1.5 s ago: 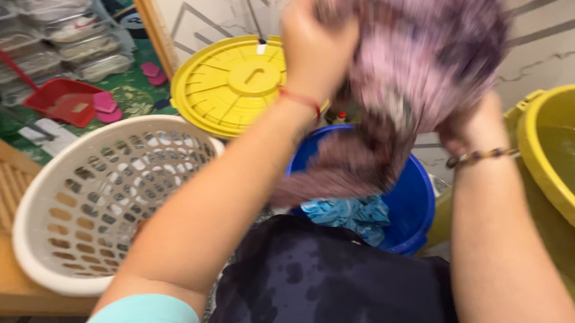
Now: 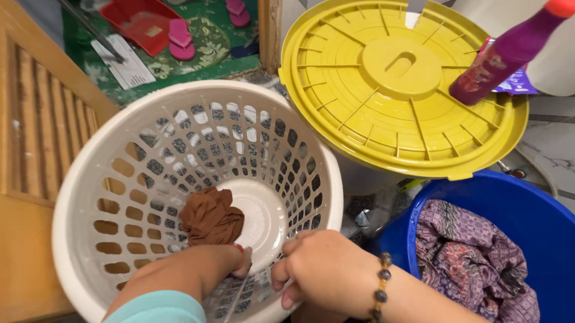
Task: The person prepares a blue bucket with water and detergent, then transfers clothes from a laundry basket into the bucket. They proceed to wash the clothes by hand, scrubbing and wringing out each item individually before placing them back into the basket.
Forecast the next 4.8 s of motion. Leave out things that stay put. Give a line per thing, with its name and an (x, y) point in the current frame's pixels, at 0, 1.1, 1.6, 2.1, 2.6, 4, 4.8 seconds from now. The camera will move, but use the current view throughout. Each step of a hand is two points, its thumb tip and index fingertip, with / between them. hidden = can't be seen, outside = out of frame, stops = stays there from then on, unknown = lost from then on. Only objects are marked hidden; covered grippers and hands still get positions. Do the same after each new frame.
purple patterned garment: (469, 265) (469, 265) (469, 265) (469, 265) (439, 237) (404, 275) (412, 251)
brown garment: (212, 217) (215, 245) hidden outside outside (498, 275) (519, 299)
small plum cloth: hidden (218, 211) (417, 241) hidden outside (484, 251) (539, 307)
left hand: (235, 272)/(243, 254) (212, 203)/(215, 189) unknown
right hand: (288, 309)/(284, 289) (286, 303)/(273, 259) (442, 202)/outside outside (462, 320)/(462, 253) (436, 270)/(425, 250) (397, 299)/(383, 265)

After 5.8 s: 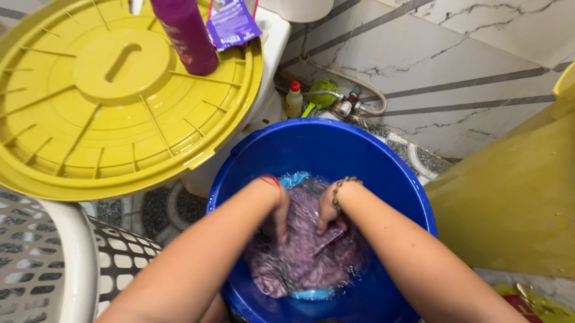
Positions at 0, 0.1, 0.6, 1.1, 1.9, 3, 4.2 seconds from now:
purple patterned garment: (305, 247) (307, 252) (311, 241) (302, 228) (311, 249) (306, 276) (285, 242)
light blue garment: (295, 181) (295, 181) (295, 181) (295, 181) (295, 181) (296, 211) (313, 219)
left hand: (287, 252)/(269, 240) (291, 273)/(258, 251) (289, 259)/(284, 244) (291, 218)/(285, 208) (293, 248)/(289, 233) (296, 256)/(291, 256) (277, 166)/(276, 166)
right hand: (319, 240)/(331, 223) (319, 243)/(324, 203) (314, 232)/(303, 193) (337, 202)/(321, 195) (314, 246)/(306, 212) (323, 259)/(317, 249) (329, 175)/(325, 170)

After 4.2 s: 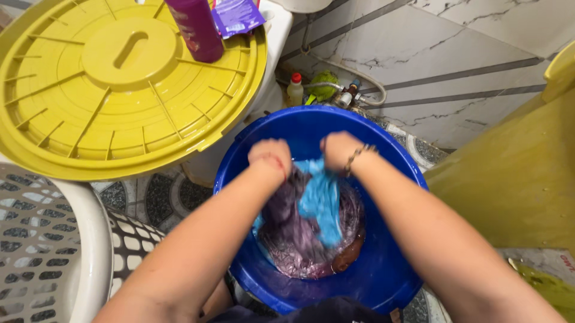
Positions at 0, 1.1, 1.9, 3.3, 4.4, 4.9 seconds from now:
purple patterned garment: (292, 220) (299, 225) (326, 265) stops
brown garment: (349, 253) (334, 249) (309, 212) (331, 162) (306, 208) (308, 206)
light blue garment: (319, 197) (362, 241) stops
left hand: (282, 155)/(281, 156) (296, 201)/(298, 183) (293, 194)/(292, 188) (282, 107)/(313, 98) (303, 224)/(300, 224) (282, 200)/(280, 192)
right hand: (332, 164)/(329, 159) (334, 223)/(330, 222) (342, 176)/(330, 161) (334, 149)/(346, 86) (326, 245)/(305, 208) (325, 204)/(330, 192)

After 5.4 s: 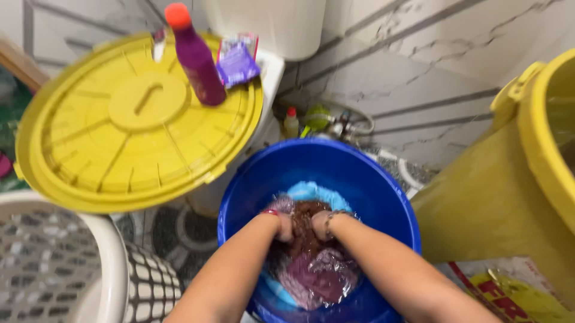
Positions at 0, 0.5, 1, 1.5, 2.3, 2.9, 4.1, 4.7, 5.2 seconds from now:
brown garment: (305, 226) (314, 124) (300, 151) (335, 144) (310, 165) (320, 158) (297, 223) (324, 226) (315, 169)
left hand: (293, 241)/(296, 232) (320, 198)/(282, 145) (277, 122)/(279, 111) (307, 113)/(327, 98) (265, 128)/(297, 118) (301, 122)/(290, 109) (329, 221)/(321, 216) (325, 200)/(329, 193) (257, 124)/(302, 139)
right hand: (321, 237)/(321, 234) (361, 31)/(347, 51) (375, 145)/(369, 160) (401, 130)/(329, 140) (345, 137)/(317, 137) (423, 121)/(313, 135) (258, 314)/(252, 310) (267, 264)/(256, 255) (363, 140)/(383, 143)

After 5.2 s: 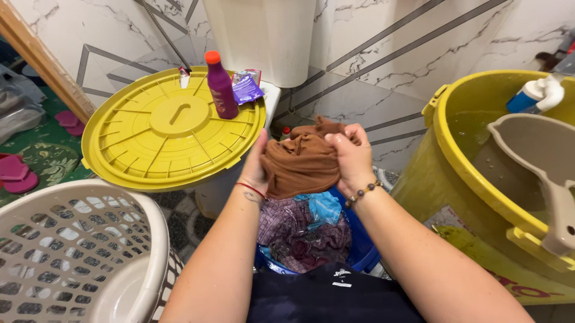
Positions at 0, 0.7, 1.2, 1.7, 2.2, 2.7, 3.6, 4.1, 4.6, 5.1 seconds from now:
purple patterned garment: (298, 233) (298, 233) (298, 233) (298, 233) (298, 233) (298, 233) (298, 233) (298, 233) (290, 202) (291, 208)
brown garment: (301, 161) (312, 151) (311, 163) (288, 181) (289, 165) (264, 137) (135, 291) stops
left hand: (261, 130)/(291, 140) (300, 121)/(291, 122) (298, 135)/(314, 138) (302, 161)/(312, 167) (273, 136)/(298, 137) (232, 117)/(246, 113) (92, 230)/(60, 217) (296, 188)/(298, 180) (285, 191)/(286, 188) (281, 190)/(282, 189)
right hand: (329, 136)/(341, 137) (362, 120)/(304, 136) (303, 150)/(307, 132) (269, 213)/(274, 189) (285, 168)/(294, 152) (301, 133)/(291, 122) (284, 175)/(277, 174) (318, 192)/(321, 194) (304, 269)/(285, 251) (317, 206)/(319, 201)

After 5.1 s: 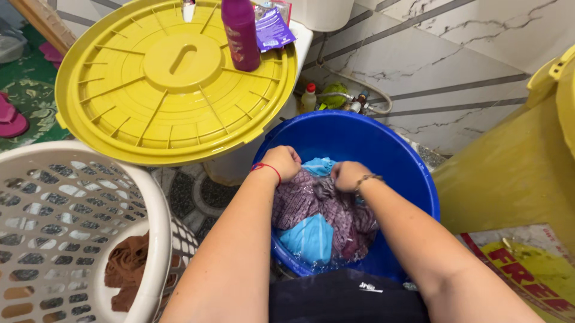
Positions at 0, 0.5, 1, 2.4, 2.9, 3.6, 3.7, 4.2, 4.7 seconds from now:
purple patterned garment: (319, 206) (341, 214) (341, 214) (318, 202) (339, 225) stops
small plum cloth: (353, 247) (353, 247) (353, 247) hidden (334, 205) (362, 134) (357, 129) (355, 142) (360, 132)
light blue garment: (308, 235) (315, 207) (328, 161) (366, 197) stops
left hand: (298, 167)/(298, 166) (304, 172)/(300, 172) (297, 174)/(292, 174) (303, 167)/(303, 163) (313, 152)/(308, 164) (370, 118)/(357, 107) (365, 108)/(351, 102) (351, 111)/(346, 91) (363, 96)/(369, 106)
right hand: (335, 184)/(337, 178) (303, 251)/(303, 247) (333, 122)/(344, 124) (332, 235)/(338, 236) (341, 166)/(338, 169) (350, 156)/(348, 136) (351, 144)/(350, 128) (366, 124)/(348, 125) (329, 154)/(329, 138)

